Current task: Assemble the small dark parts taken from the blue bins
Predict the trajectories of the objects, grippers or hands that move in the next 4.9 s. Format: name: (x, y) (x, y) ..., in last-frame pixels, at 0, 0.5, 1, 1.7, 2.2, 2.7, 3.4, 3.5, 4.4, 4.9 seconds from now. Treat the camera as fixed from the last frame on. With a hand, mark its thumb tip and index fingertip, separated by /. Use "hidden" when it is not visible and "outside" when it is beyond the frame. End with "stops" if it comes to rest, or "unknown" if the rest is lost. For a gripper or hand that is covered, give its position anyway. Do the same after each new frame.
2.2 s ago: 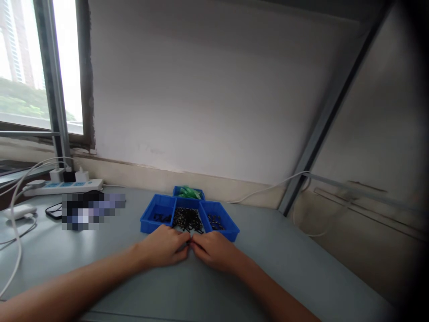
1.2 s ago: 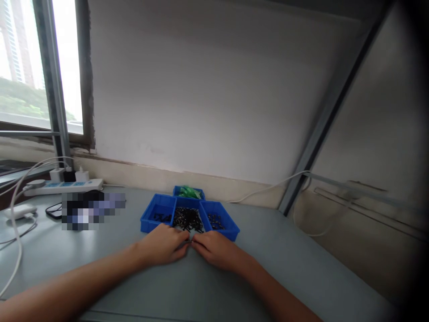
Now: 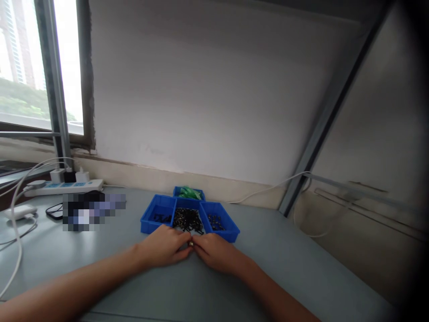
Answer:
small dark metal-tipped part: (191, 243) (190, 242) (192, 242) (191, 241) (189, 242) (189, 240) (190, 242) (191, 242) (212, 221) hidden
left hand: (189, 249)/(185, 247) (189, 248)/(185, 248) (188, 247)/(185, 247) (189, 247)/(187, 245) (186, 246)/(183, 246) (188, 245)/(181, 247) (188, 246)/(182, 247) (187, 246)/(182, 246) (183, 249)/(179, 248) (179, 248)/(173, 252)
right hand: (194, 246)/(193, 251) (194, 246)/(194, 250) (194, 246)/(194, 251) (195, 245)/(194, 249) (192, 244)/(195, 250) (194, 244)/(196, 250) (194, 244)/(195, 250) (194, 244)/(196, 251) (216, 219)/(216, 223) (194, 245)/(187, 242)

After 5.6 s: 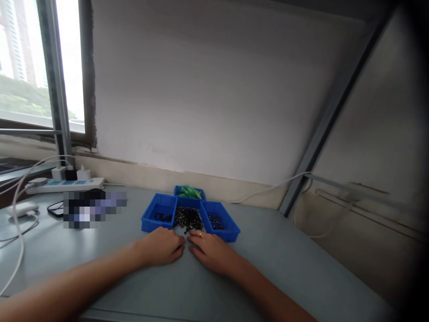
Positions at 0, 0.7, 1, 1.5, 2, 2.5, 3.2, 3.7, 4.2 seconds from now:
small black pin-shaped part: (186, 235) (187, 235) (187, 235) (190, 239) (188, 243) (190, 243) (192, 242) (189, 244) (188, 245)
left hand: (181, 247)/(176, 250) (181, 244)/(181, 241) (182, 245)/(182, 242) (181, 246)/(181, 244) (184, 247)/(181, 247) (185, 245)/(183, 244) (188, 248)/(187, 247) (184, 250)/(179, 250) (183, 249)/(180, 249)
right hand: (193, 247)/(185, 241) (193, 247)/(185, 240) (193, 248)/(185, 241) (196, 247)/(192, 247) (195, 247)/(192, 253) (195, 245)/(194, 249) (194, 244)/(192, 249) (192, 244)/(195, 250) (194, 248)/(197, 254)

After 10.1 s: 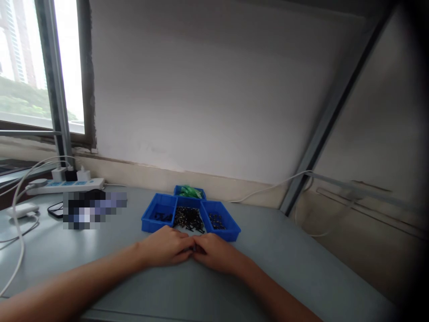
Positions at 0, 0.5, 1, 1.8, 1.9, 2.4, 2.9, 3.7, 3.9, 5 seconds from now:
small black pin-shaped part: (194, 248) (192, 246) (194, 246) (191, 243) (191, 243) (191, 238) (186, 226) hidden hidden hidden
left hand: (188, 252)/(186, 253) (187, 249)/(186, 252) (188, 251)/(185, 253) (185, 245)/(185, 249) (185, 246)/(185, 250) (185, 241)/(183, 244) (183, 228)/(181, 231) (182, 235)/(177, 236) (182, 248)/(178, 248) (180, 242)/(178, 240)
right hand: (194, 253)/(193, 255) (193, 251)/(196, 254) (195, 252)/(196, 254) (196, 253)/(193, 248) (196, 255)/(192, 248) (197, 242)/(193, 243) (194, 246)/(189, 238) (192, 248)/(186, 241) stops

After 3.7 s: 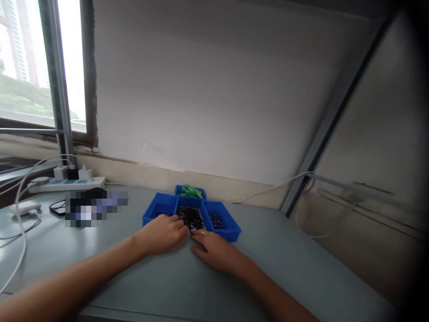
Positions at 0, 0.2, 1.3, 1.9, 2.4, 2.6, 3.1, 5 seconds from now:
small black pin-shaped part: hidden (187, 236) (187, 233) (187, 245) (189, 245) (190, 240) stops
left hand: (183, 234)/(178, 236) (183, 247)/(178, 248) (181, 242)/(178, 240) (180, 243)/(180, 243) (182, 246)/(182, 245) (185, 245)/(184, 244) (187, 245)/(187, 243) (184, 249)/(184, 249)
right hand: (193, 248)/(187, 241) (194, 247)/(187, 241) (194, 247)/(186, 242) (193, 250)/(191, 257) (194, 249)/(193, 250) (195, 247)/(195, 252) (195, 244)/(193, 249) unknown

